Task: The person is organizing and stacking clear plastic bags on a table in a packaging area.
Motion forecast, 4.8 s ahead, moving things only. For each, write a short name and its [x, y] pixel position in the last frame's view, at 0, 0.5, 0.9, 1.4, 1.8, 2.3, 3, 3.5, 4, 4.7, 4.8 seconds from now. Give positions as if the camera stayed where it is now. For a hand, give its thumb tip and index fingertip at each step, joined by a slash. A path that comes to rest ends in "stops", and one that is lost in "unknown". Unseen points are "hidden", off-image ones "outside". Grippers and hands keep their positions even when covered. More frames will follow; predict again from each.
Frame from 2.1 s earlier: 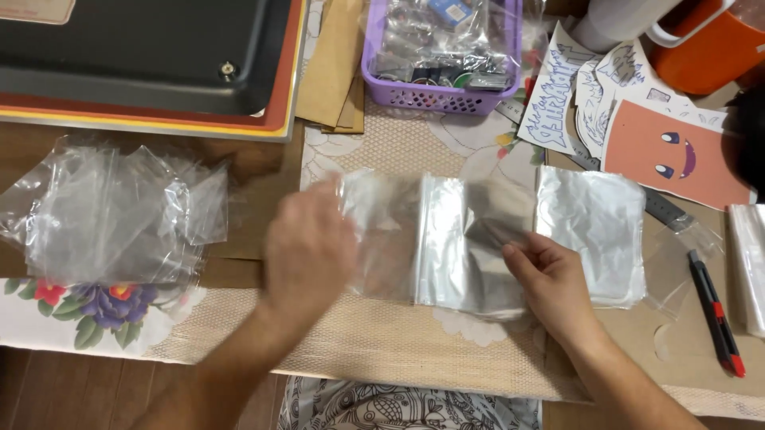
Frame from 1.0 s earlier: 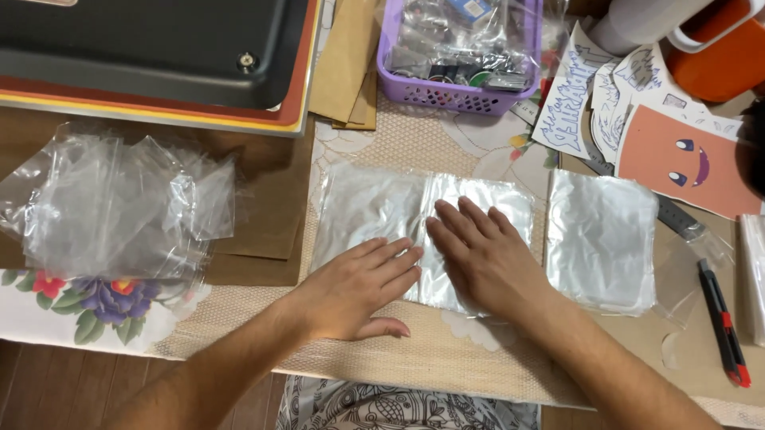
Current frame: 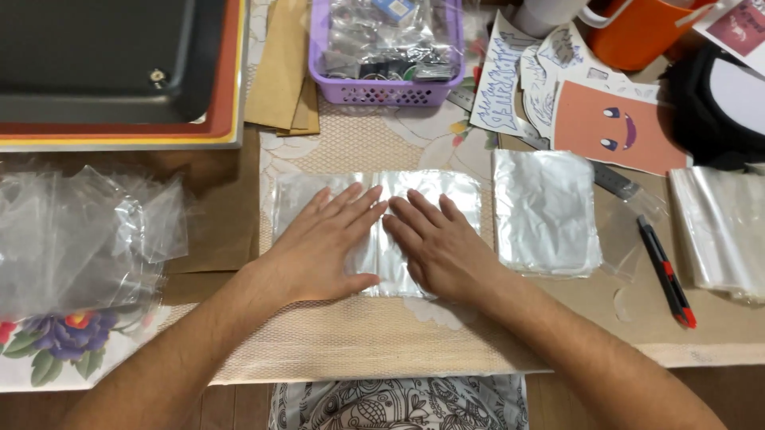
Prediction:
stack of clear plastic bags: [545, 213] [545, 213] [547, 213] [568, 222] [575, 130] [501, 198] [499, 275] [476, 330] [476, 337] [507, 281] [506, 280]
left hand: [380, 288]/[385, 206] [484, 232]/[473, 200] [537, 198]/[501, 188] [533, 229]/[547, 208] [504, 127]/[517, 119] [459, 172]/[483, 164] [440, 280]/[459, 256] [409, 309]/[393, 328] [412, 321]/[432, 358] [440, 269]/[463, 325] [441, 266]/[462, 318]
right hand: [410, 251]/[384, 218] [562, 226]/[583, 194] [561, 240]/[587, 211] [548, 228]/[578, 209] [554, 147]/[561, 140] [519, 192]/[506, 162] [488, 308]/[477, 256] [504, 321]/[495, 303] [514, 362]/[494, 321] [519, 269]/[535, 261] [519, 266]/[534, 260]

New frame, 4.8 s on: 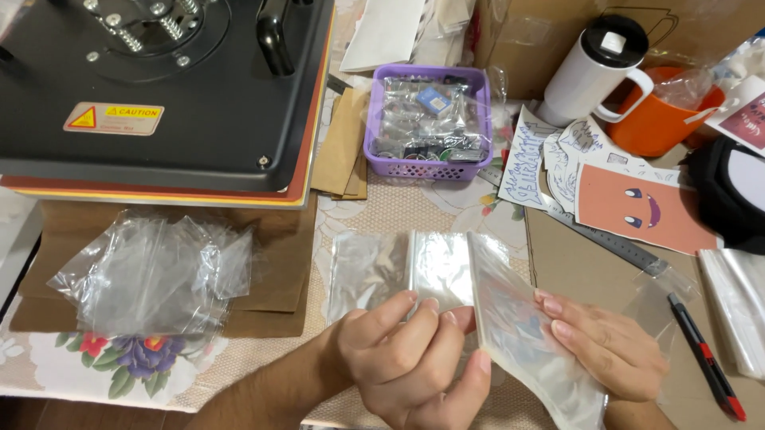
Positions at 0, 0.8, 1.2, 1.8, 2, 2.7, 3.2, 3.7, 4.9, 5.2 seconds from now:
stack of clear plastic bags: [524, 334] [520, 324] [536, 332] [488, 304] [493, 305] [419, 290] stops
single clear plastic bag: hidden hidden hidden hidden hidden hidden hidden hidden [444, 248] [461, 274]
left hand: [466, 314]/[481, 356] [471, 310]/[480, 316] [499, 305]/[485, 316] [491, 273]/[494, 268] [474, 253]/[477, 256] [360, 246]/[348, 206] [415, 304]/[420, 270] [426, 310]/[413, 265] [387, 241]/[404, 249] [411, 275]/[412, 249]
right hand: [541, 326]/[554, 322] [539, 329]/[544, 313] [534, 334]/[516, 301] [573, 250]/[491, 263] [503, 282]/[491, 283] [484, 282]/[477, 277] [486, 282]/[486, 281] [498, 289]/[493, 274] [489, 284]/[468, 284] [468, 274]/[472, 272]

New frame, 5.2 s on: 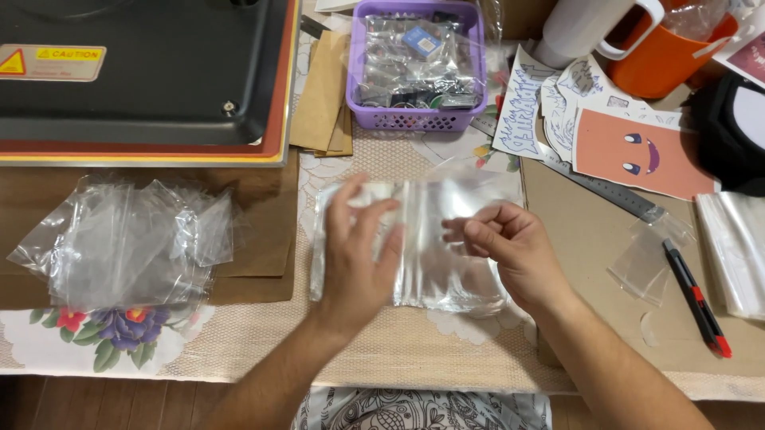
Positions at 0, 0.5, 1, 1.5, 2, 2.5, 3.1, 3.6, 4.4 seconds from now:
single clear plastic bag: [452, 229] [429, 266] [413, 246] [420, 245] [514, 248] [412, 234] [415, 245] hidden hidden
left hand: [398, 232]/[399, 205] [421, 228]/[427, 215] [333, 217]/[326, 197] [421, 275]/[428, 231] [429, 275]/[426, 232] [343, 201]/[344, 189] [350, 206]/[342, 175] [643, 205]/[650, 214] [727, 256]/outside
right hand: [459, 228]/[463, 227] [421, 267]/[440, 255] [495, 238]/[499, 228] [492, 244]/[495, 227] [531, 242]/[536, 240] [482, 220]/[495, 215] [512, 241]/[549, 210] [764, 285]/outside outside

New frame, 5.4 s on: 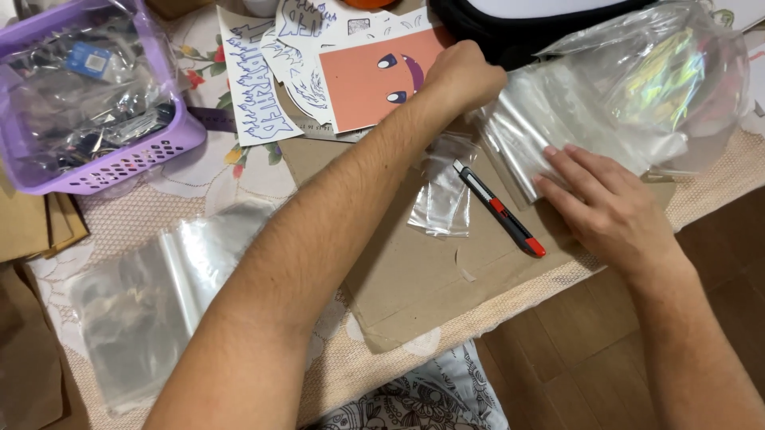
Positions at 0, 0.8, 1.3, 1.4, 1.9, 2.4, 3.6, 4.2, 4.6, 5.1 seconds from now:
thick bundle of clear plastic bags: [550, 125] [544, 123] [545, 118] [544, 120] [527, 125] [420, 149] [220, 264] [228, 252] [214, 261] [250, 348]
left hand: [486, 75]/[487, 86] [519, 118]/[491, 114] [514, 133]/[507, 113] [523, 127]/[514, 109] [519, 113]/[485, 103] [407, 163]/[383, 103] [95, 279]/[76, 223] [141, 316]/[139, 264] [128, 332]/[127, 264] [98, 403]/[84, 379]
right hand: [558, 191]/[539, 173] [575, 189]/[564, 151] [582, 180]/[583, 142] [587, 179]/[582, 141] [567, 190]/[570, 152] [540, 307]/[437, 216] [180, 301]/[206, 266] [205, 290]/[223, 258] [179, 289]/[217, 268] [270, 338]/[208, 317]

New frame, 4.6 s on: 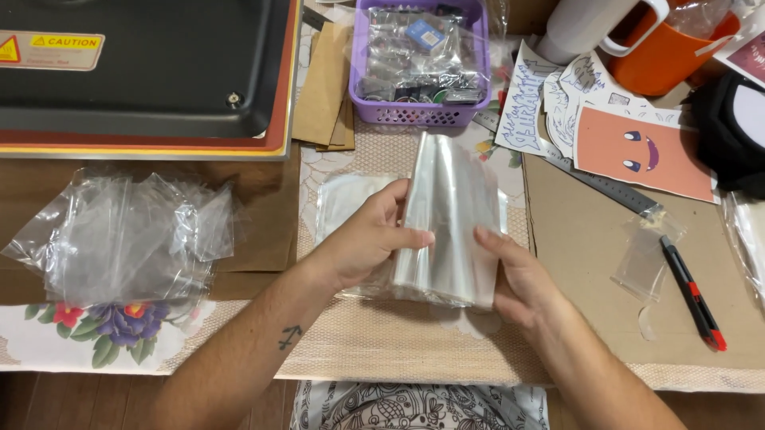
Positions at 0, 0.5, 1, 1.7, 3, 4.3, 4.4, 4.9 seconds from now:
thick bundle of clear plastic bags: [448, 221] [463, 300] [482, 303] [476, 251] [463, 249] [455, 246] [458, 248] [463, 252]
left hand: [436, 240]/[441, 193] [440, 278]/[458, 257] [444, 296]/[453, 282] [454, 218]/[451, 223] [441, 264]/[439, 242] [422, 266]/[438, 248] [417, 268]/[436, 248] [466, 315]/[471, 315]
right hand: [465, 229]/[457, 227] [484, 300]/[460, 260] [476, 316]/[469, 266] [469, 267]/[465, 258] [478, 305]/[481, 313] [475, 253]/[504, 249] [501, 250]/[523, 246] [518, 247]/[476, 245]

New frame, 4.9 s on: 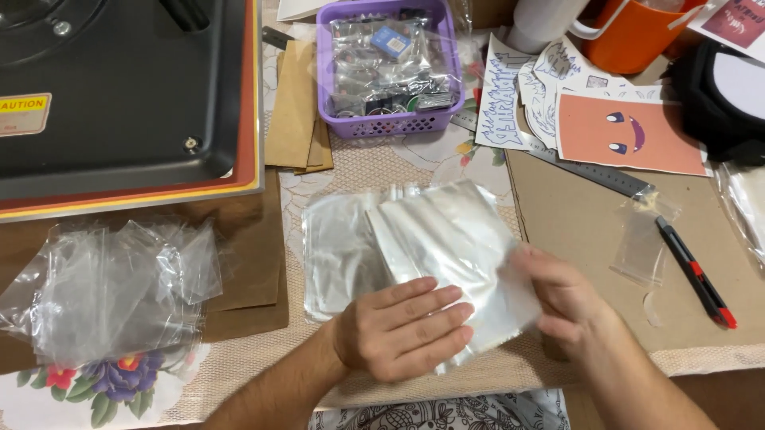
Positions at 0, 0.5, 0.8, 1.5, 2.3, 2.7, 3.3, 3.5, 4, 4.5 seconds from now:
thick bundle of clear plastic bags: [454, 263] [422, 210] [395, 225] [415, 228] [420, 224] [453, 211] [411, 244] [407, 245] [404, 247] [401, 246]
left hand: [464, 330]/[469, 330] [454, 284]/[430, 217] [409, 259]/[422, 257] [420, 256]/[428, 280] [433, 259]/[434, 262] [439, 246]/[439, 281] [328, 228]/[330, 230] [323, 231]/[328, 226] [318, 237]/[320, 225] [301, 232]/[305, 221]
right hand: [510, 250]/[468, 251] [461, 268]/[439, 231] [401, 296]/[403, 233] [427, 297]/[435, 223] [426, 282]/[438, 213] [447, 237]/[442, 252] [478, 215]/[470, 228] [471, 221]/[477, 244] [434, 246]/[427, 225] [412, 268]/[409, 248]

